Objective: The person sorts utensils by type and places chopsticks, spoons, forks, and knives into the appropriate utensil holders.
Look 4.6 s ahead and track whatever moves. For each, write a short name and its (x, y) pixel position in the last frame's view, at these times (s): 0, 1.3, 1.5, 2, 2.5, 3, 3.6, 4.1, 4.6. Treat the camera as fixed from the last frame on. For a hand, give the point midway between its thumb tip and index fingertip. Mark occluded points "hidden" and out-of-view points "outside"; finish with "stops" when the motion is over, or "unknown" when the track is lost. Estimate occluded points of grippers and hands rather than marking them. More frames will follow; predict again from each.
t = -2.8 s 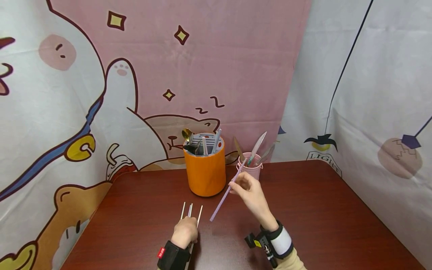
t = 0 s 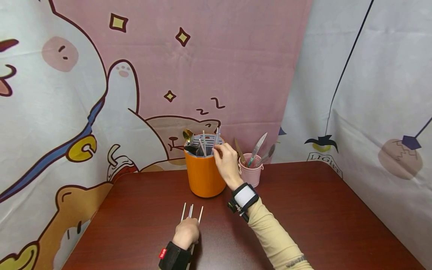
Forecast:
pale pink chopstick: (199, 221) (199, 221) (201, 222) (199, 224) (203, 207) (208, 201) (212, 200) (213, 200) (219, 196)
left hand: (193, 241) (193, 242) (194, 239) (197, 224) (201, 210) (207, 205) (212, 205) (213, 206) (194, 206)
right hand: (212, 148) (231, 177) (233, 179) (232, 180) (220, 186) (214, 190) (213, 194) (212, 195) (218, 191)

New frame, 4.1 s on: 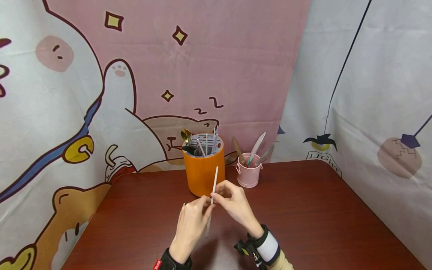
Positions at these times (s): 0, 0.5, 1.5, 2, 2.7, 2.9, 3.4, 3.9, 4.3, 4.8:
pale pink chopstick: (212, 201) (218, 197) (227, 188) (241, 173) (230, 142) (218, 139) (213, 139) (213, 141) (213, 141) hidden
left hand: (212, 206) (193, 206) (184, 241) (185, 239) (185, 239) (185, 239) (185, 239) (185, 239) (186, 239) (186, 234)
right hand: (211, 195) (217, 192) (229, 184) (247, 173) (230, 141) (217, 139) (210, 147) (214, 157) (226, 175) (225, 182)

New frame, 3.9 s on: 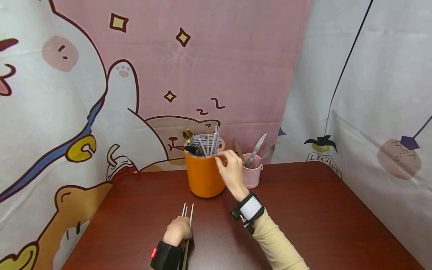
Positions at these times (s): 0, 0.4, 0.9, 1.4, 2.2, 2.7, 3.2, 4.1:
pale green chopstick: (190, 224) (190, 224) (191, 229) (197, 214) (208, 200) (211, 198) (216, 193) (228, 181)
left hand: (186, 238) (186, 239) (187, 233) (194, 217) (207, 207) (210, 207) (191, 219) (179, 236)
right hand: (215, 157) (227, 175) (226, 182) (221, 186) (209, 195) (211, 195) (216, 191) (230, 180)

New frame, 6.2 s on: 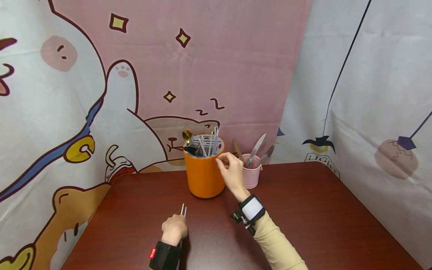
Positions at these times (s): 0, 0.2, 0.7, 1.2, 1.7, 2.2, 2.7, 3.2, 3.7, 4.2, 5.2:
purple chopstick: (185, 214) (185, 214) (186, 220) (187, 228) (197, 209) (205, 206) (207, 205) (210, 204) (219, 198) (224, 192) (245, 148)
left hand: (180, 234) (181, 235) (182, 234) (185, 226) (193, 210) (203, 206) (205, 207) (205, 210) (184, 225) (175, 231) (175, 233)
right hand: (216, 159) (219, 167) (227, 182) (225, 187) (213, 195) (204, 204) (206, 205) (208, 203) (217, 196) (224, 191) (240, 148)

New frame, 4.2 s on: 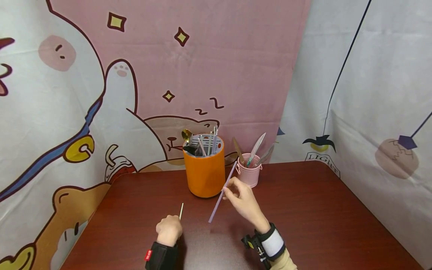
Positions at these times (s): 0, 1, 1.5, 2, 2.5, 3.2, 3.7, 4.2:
purple chopstick: (223, 192) (244, 148) (218, 136) (216, 138) stops
right hand: (223, 191) (239, 148) (215, 142) (211, 147) (212, 150) (222, 170) (226, 179) (226, 181)

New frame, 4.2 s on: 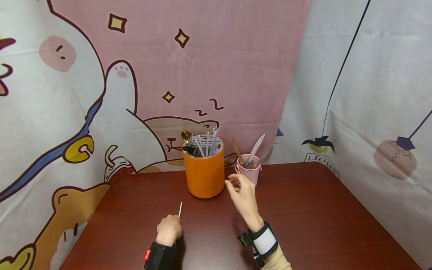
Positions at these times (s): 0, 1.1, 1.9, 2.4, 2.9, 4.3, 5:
pale green chopstick: (179, 217) (188, 204) (200, 197) (207, 196) (220, 187) (234, 140) hidden
left hand: (175, 232) (184, 207) (197, 199) (205, 200) (203, 188) (197, 162) unknown
right hand: (226, 181) (219, 185) (206, 193) (207, 194) (219, 186) (235, 139) unknown

